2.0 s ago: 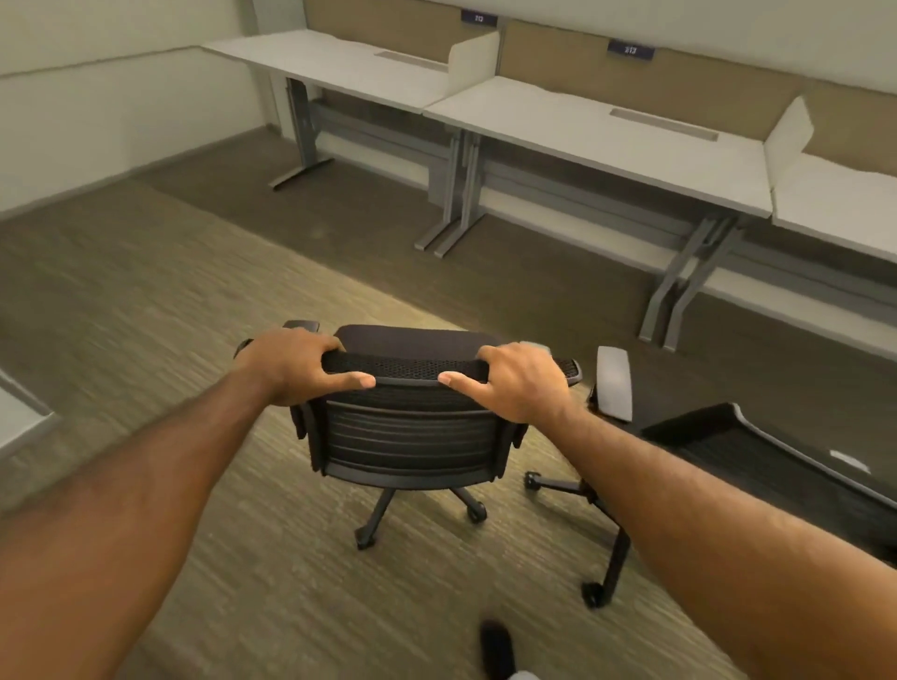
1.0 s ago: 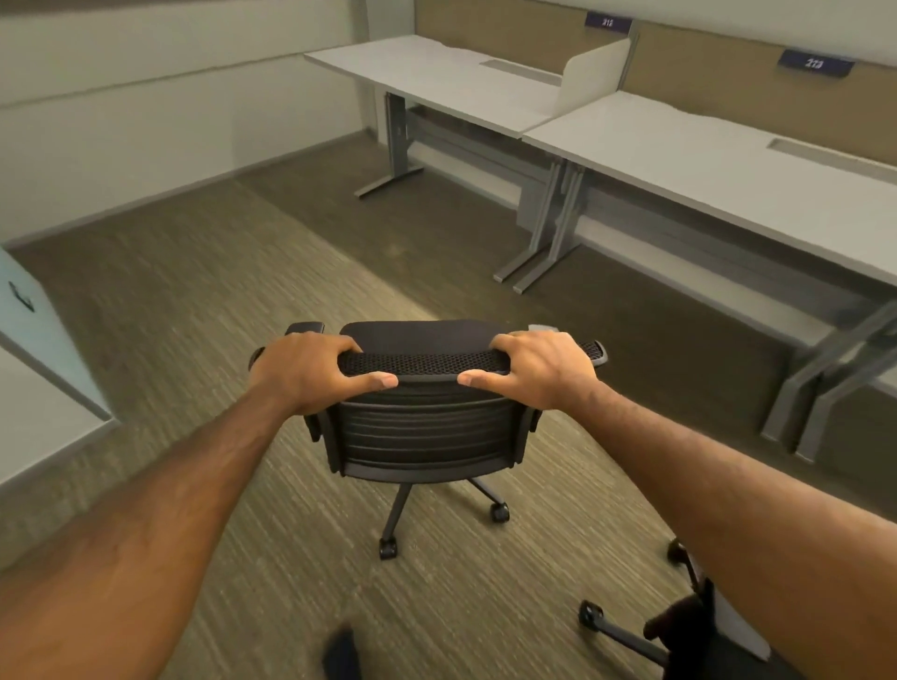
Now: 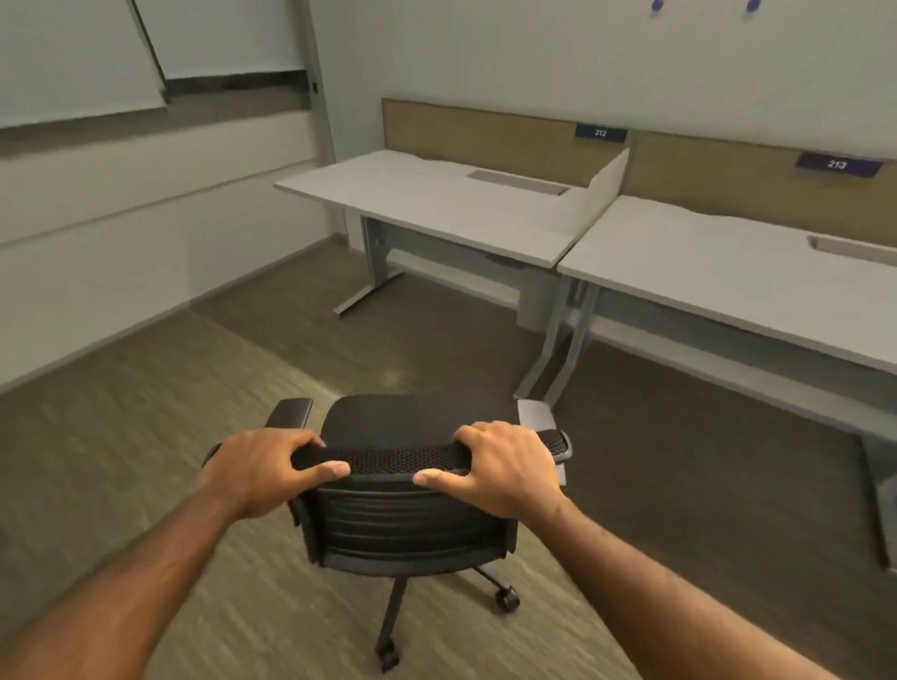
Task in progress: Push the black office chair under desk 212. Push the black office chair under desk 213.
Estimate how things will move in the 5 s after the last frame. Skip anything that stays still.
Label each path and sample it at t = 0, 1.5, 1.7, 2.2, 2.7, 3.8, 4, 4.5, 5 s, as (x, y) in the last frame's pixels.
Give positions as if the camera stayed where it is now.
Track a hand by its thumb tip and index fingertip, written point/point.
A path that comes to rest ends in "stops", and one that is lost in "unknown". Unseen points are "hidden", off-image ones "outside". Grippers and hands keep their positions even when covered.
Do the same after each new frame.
black office chair: (409, 505) (304, 229) (313, 218) (318, 200) (302, 192) (291, 190) (291, 190) (291, 190) hidden
left hand: (343, 466)/(321, 459) (294, 218)/(289, 225) (290, 204)/(286, 215) (295, 187)/(289, 197) (293, 177)/(290, 188) (352, 213)/(380, 206) (363, 251)/(394, 244) (402, 363)/(450, 356) (474, 538)/(539, 541)
right hand: (416, 473)/(468, 456) (323, 216)/(358, 234) (318, 206)/(351, 224) (311, 187)/(341, 205) (307, 182)/(333, 195) (374, 259)/(403, 250) (386, 298)/(418, 285) (413, 425)/(462, 435) (439, 604)/(491, 677)

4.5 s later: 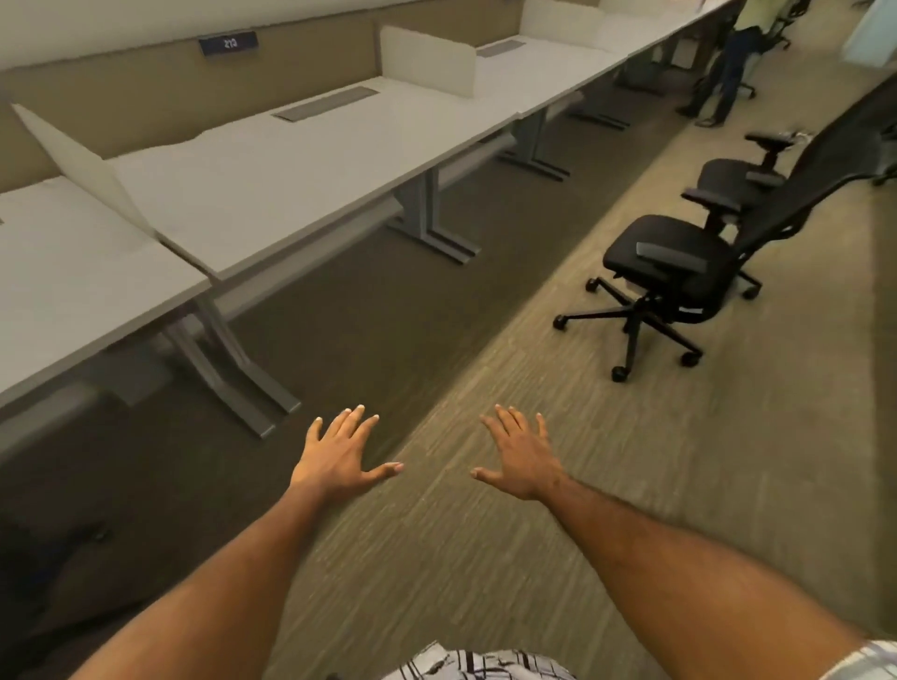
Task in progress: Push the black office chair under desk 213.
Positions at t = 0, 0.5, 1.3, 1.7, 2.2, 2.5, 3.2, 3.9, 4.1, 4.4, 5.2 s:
black office chair: (687, 266) (687, 266) (687, 266) (687, 266) (687, 266) (683, 227) (683, 225) (699, 224) (704, 221) (708, 216) (661, 203)
left hand: (398, 466)/(370, 414) (580, 411)/(563, 371) (770, 332)/(754, 311) (814, 262)/(781, 246) (860, 157)/(827, 150) (880, 130)/(839, 141) (867, 134)/(821, 148) (859, 137)/(817, 159) (863, 136)/(815, 157) (850, 135)/(808, 155) (760, 138)/(719, 157)
right hand: (467, 468)/(481, 412) (628, 444)/(656, 412) (826, 363)/(852, 345) (883, 284)/outside (889, 206)/outside (886, 157)/(884, 146) (851, 132)/(838, 125) (846, 124)/(811, 139) (853, 123)/(806, 136) (848, 114)/(800, 131) (765, 130)/(732, 140)

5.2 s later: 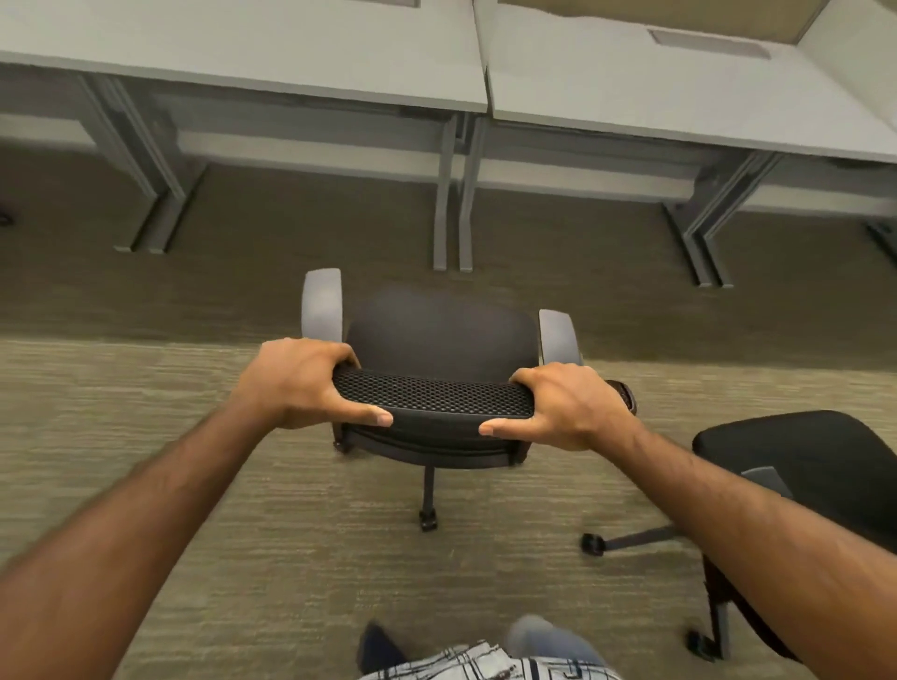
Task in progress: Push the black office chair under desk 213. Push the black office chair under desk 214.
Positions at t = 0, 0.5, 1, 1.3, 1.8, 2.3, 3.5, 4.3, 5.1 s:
black office chair: (437, 386) (385, 334) (323, 294) (287, 272) (248, 253) (210, 229) (259, 221) stops
left hand: (388, 411)/(354, 372) (327, 286)/(297, 273) (264, 183)/(246, 187) (180, 135)/(181, 147) (77, 73)/(88, 110) (23, 37)/(41, 72) (6, 40)/(38, 37) (203, 247)/(267, 231) (488, 513)/(547, 495)
right hand: (478, 422)/(515, 393) (406, 283)/(448, 275) (313, 179)/(357, 181) (232, 141)/(282, 150) (121, 89)/(186, 114) (72, 59)/(136, 80) (61, 60)/(98, 37) (250, 319)/(313, 305) (463, 658)/outside

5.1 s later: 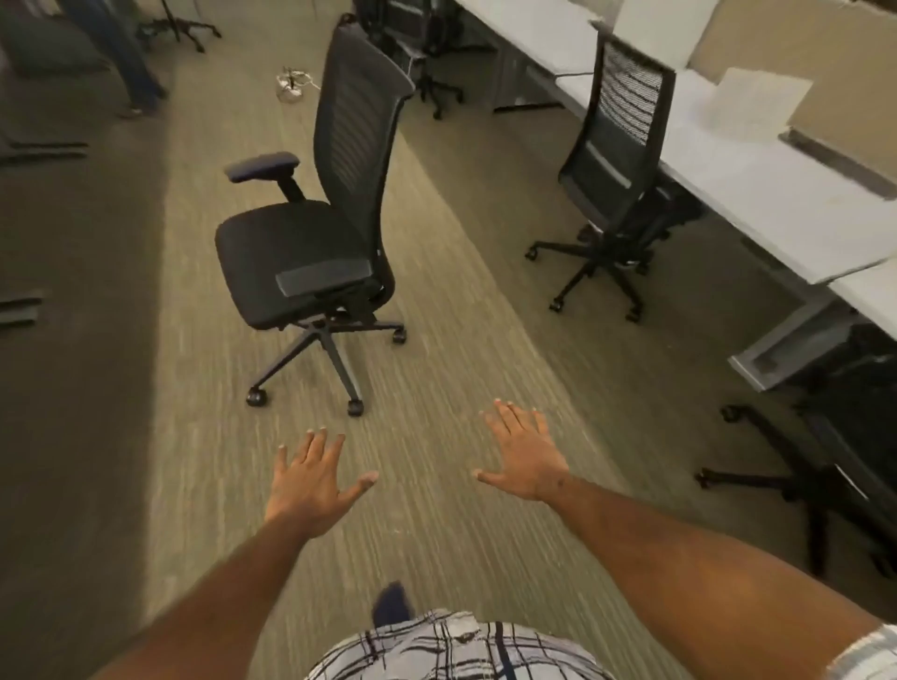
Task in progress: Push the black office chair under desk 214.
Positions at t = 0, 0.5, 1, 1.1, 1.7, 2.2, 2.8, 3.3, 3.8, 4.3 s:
black office chair: (320, 252) (320, 252) (320, 252) (320, 252) (320, 252) (304, 242) (307, 238) (314, 242) (279, 251) (208, 276)
left hand: (371, 472)/(339, 429) (429, 322)/(403, 302) (458, 246)/(420, 234) (454, 236)/(417, 227) (397, 103)/(370, 113) (410, 72)/(373, 62) (405, 70)/(374, 59) (385, 53)/(357, 87) (341, 65)/(313, 97) (243, 80)/(211, 120)
right hand: (471, 466)/(486, 407) (499, 332)/(511, 294) (499, 238)/(496, 210) (487, 226)/(482, 200) (417, 108)/(407, 99) (371, 47)/(352, 39) (366, 64)/(353, 73) (349, 53)/(341, 69) (305, 61)/(300, 75) (206, 71)/(207, 90)

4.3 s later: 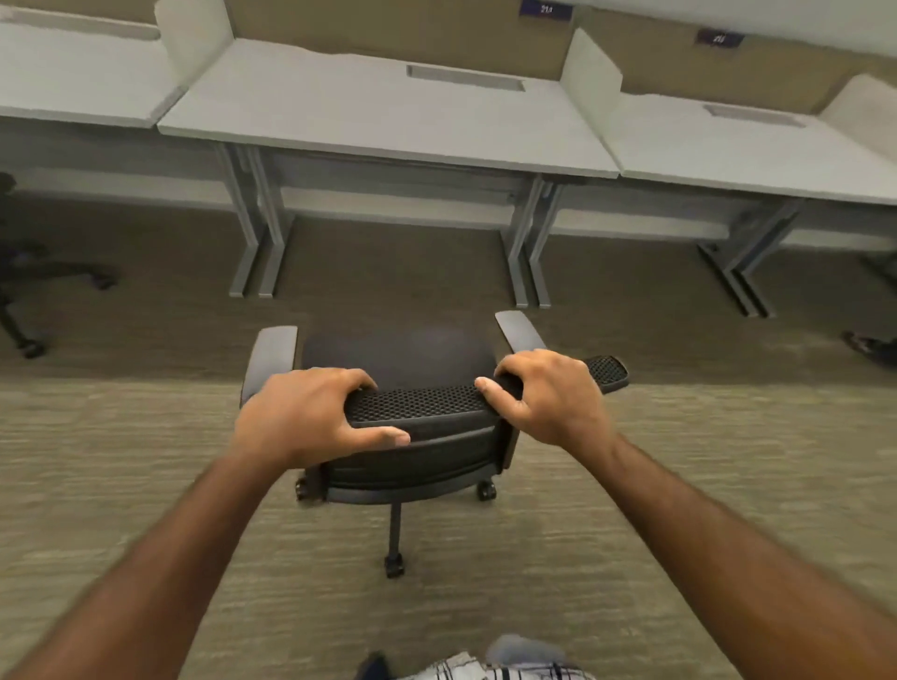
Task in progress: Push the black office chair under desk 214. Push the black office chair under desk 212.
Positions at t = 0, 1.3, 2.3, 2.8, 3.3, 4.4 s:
black office chair: (409, 414) (351, 262) (339, 240) (338, 215) (338, 215) hidden
left hand: (409, 427)/(379, 382) (308, 135)/(293, 142) (271, 104)/(265, 113) (221, 138)/(186, 112) (51, 236)/outside outside
right hand: (478, 371)/(502, 381) (337, 128)/(372, 154) (301, 100)/(336, 129) (241, 115)/(240, 95) (90, 200)/(79, 167) outside

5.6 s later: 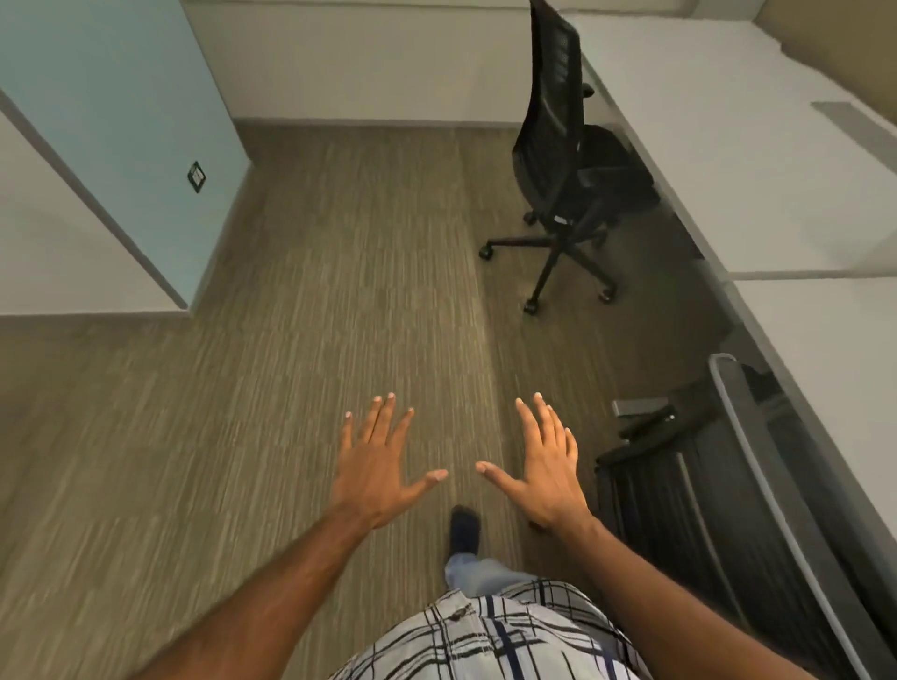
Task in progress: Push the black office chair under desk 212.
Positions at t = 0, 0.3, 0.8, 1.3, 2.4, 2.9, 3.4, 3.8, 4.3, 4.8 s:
black office chair: (568, 168) (568, 168) (568, 168) (568, 168) (550, 175) (548, 180) (547, 185) (562, 196) (588, 214) (588, 212)
left hand: (443, 460)/(402, 395) (445, 318)/(409, 281) (428, 171)/(410, 156) (462, 45)/(462, 32) outside/(542, 7) outside/(532, 8) outside/(548, 11) (554, 2)/(571, 16) (584, 20)/(593, 32) (589, 16)/(598, 31)
right hand: (480, 454)/(518, 391) (467, 319)/(498, 280) (454, 178)/(487, 159) (495, 38)/(533, 33) (536, 3)/(553, 34) (532, 8)/(548, 31) (537, 12)/(550, 38) (557, 14)/(573, 48) (596, 27)/(620, 66) (597, 32)/(620, 73)

